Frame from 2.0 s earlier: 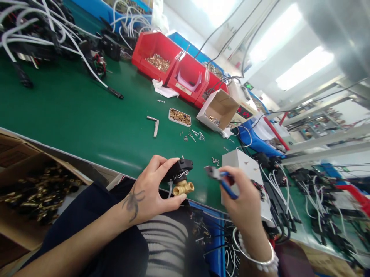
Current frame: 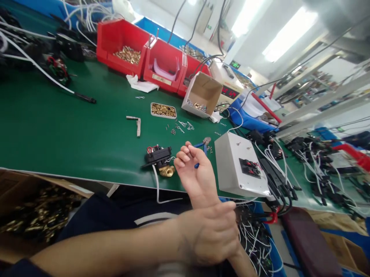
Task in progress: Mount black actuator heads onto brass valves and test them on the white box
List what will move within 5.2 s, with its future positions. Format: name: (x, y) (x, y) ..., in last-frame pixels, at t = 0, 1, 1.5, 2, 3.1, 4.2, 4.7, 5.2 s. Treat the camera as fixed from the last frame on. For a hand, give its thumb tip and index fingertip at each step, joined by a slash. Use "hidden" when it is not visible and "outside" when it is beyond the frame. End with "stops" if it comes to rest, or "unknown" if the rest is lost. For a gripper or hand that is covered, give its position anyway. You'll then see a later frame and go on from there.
brass valve with black actuator head: (161, 160) (169, 167) (167, 167) (166, 167) (166, 167) (163, 167) (163, 166) (165, 170)
blue-handled cutting pliers: (202, 148) (202, 152) (227, 150) (253, 160) (202, 167) (191, 169) (256, 154) (189, 171)
left hand: (232, 237)/(236, 238) (176, 180)/(165, 163) (172, 181)/(162, 168) (172, 181)/(160, 169) (170, 180)/(159, 168) (169, 179)/(157, 167) (170, 180)/(155, 160) (172, 182)/(158, 151)
right hand: (188, 146)/(191, 144) (175, 163)/(179, 158) (204, 167)/(205, 150) (222, 161)/(220, 154) (200, 171)/(200, 160) (196, 174)/(190, 167) (220, 157)/(222, 150) (202, 169)/(194, 166)

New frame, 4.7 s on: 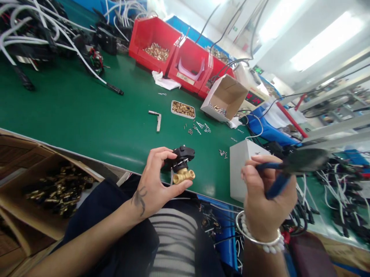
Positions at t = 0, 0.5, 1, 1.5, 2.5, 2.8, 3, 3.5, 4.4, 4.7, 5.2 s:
brass valve with black actuator head: (182, 165) (183, 169) (184, 168) (184, 170) (184, 169) (185, 169) (183, 170) (185, 170) (185, 171) (186, 173) (185, 168)
blue-handled cutting pliers: (286, 168) (206, 174) (270, 169) (222, 173) (289, 174) (324, 173) (218, 173) (305, 175) (240, 171) (214, 176) (289, 175)
left hand: (186, 179)/(175, 158) (188, 182)/(178, 150) (187, 182)/(180, 152) (188, 182)/(181, 152) stops
right hand: (242, 166)/(246, 159) (219, 175)/(211, 170) (239, 167)/(241, 159) (225, 171)/(221, 164) (235, 169)/(234, 161) (249, 167)/(250, 157) (225, 173)/(220, 167) (244, 167)/(240, 159) (233, 172)/(231, 164) (223, 174)/(216, 168) (239, 168)/(235, 159)

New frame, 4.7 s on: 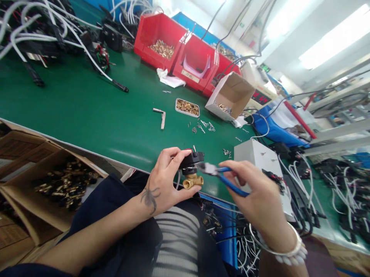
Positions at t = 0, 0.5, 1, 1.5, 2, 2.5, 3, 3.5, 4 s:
brass valve with black actuator head: (191, 169) (190, 165) (190, 167) (191, 165) (190, 166) (192, 164) (193, 164) (192, 162) (191, 161)
blue-handled cutting pliers: (220, 174) (302, 175) (219, 170) (309, 176) (211, 172) (264, 173) (217, 172) (211, 168) (225, 167)
left hand: (196, 181)/(190, 150) (195, 179)/(189, 149) (195, 179)/(189, 148) (195, 179)/(190, 148) (195, 178)/(189, 148) (196, 178)/(190, 147) (201, 181)/(190, 160) (200, 180)/(189, 163) (198, 179)/(186, 162)
right hand: (230, 172)/(222, 165) (247, 166)/(244, 157) (232, 170)/(224, 165) (247, 165)/(244, 158) (228, 171)/(220, 167) (232, 170)/(227, 164) (206, 179)/(191, 162) (198, 178)/(192, 161) (230, 170)/(228, 164)

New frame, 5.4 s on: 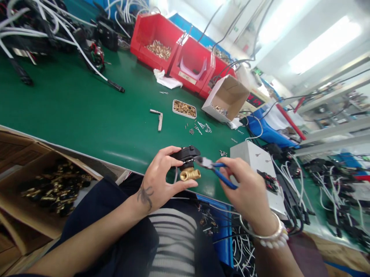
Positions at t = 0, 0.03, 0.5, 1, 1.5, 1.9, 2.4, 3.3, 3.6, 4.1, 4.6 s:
blue-handled cutting pliers: (215, 168) (232, 165) (289, 171) (207, 169) (283, 167) (273, 169) (214, 167) (208, 169) (226, 166) (226, 166) (236, 170)
right hand: (226, 169)/(219, 164) (229, 167)/(224, 162) (239, 165)/(238, 158) (223, 173)/(215, 166) (241, 164)/(239, 156) (236, 166)/(234, 159) (228, 169)/(220, 163) (227, 171)/(220, 166) (229, 168)/(222, 161) (225, 169)/(223, 161) (229, 168)/(225, 163)

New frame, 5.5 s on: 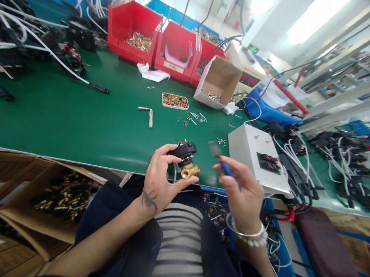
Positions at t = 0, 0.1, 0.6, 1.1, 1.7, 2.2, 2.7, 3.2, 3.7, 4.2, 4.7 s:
brass valve with black actuator head: (186, 159) (185, 159) (186, 159) (186, 161) (185, 160) (184, 158) (182, 160) (178, 160) (179, 161) (179, 162) (180, 164)
blue-handled cutting pliers: (222, 161) (209, 166) (278, 156) (203, 169) (205, 167) (261, 154) (199, 165) (201, 154) (205, 159) (207, 158) (199, 148)
left hand: (195, 175)/(179, 161) (194, 175)/(179, 162) (193, 175)/(179, 163) (193, 175)/(179, 163) (193, 174)/(178, 164) (192, 174)/(176, 164) (191, 174)/(174, 163) (186, 177)/(175, 159) (185, 178)/(174, 164) (184, 180)/(173, 164) (191, 183)/(179, 168)
right hand: (224, 175)/(218, 160) (212, 173)/(213, 161) (240, 168)/(244, 151) (215, 167)/(207, 160) (215, 165)/(208, 160) (225, 157)/(221, 151) (205, 167)/(200, 163) (189, 162)/(185, 146) (207, 165)/(208, 145) (209, 162)/(212, 148) (188, 157)/(191, 148)

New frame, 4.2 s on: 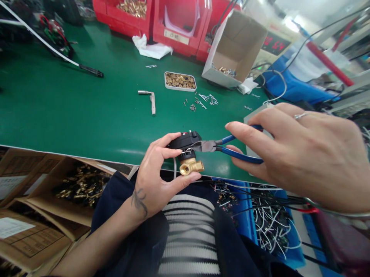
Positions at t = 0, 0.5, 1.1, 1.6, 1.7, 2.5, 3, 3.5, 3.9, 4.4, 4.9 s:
blue-handled cutting pliers: (223, 148) (212, 136) (216, 134) (217, 128) (276, 122) outside (214, 160) (306, 149) (338, 156) (212, 157) (318, 144)
left hand: (195, 174)/(181, 156) (203, 177)/(189, 161) (204, 175)/(191, 162) (203, 173)/(186, 156) (200, 171)/(182, 155) (202, 174)/(183, 157) (202, 173)/(182, 157) (202, 172)/(182, 156) (202, 171)/(181, 156) (199, 170)/(179, 155) (199, 170)/(179, 155)
right hand: (226, 152)/(229, 135) (199, 147)/(201, 136) (192, 152)/(198, 134) (204, 142)/(207, 129) (237, 141)/(243, 124) (262, 149)/(265, 129) (237, 162)/(223, 152) (252, 153)/(251, 137) (250, 154)/(251, 136) (231, 159)/(218, 150) (249, 147)/(247, 134)

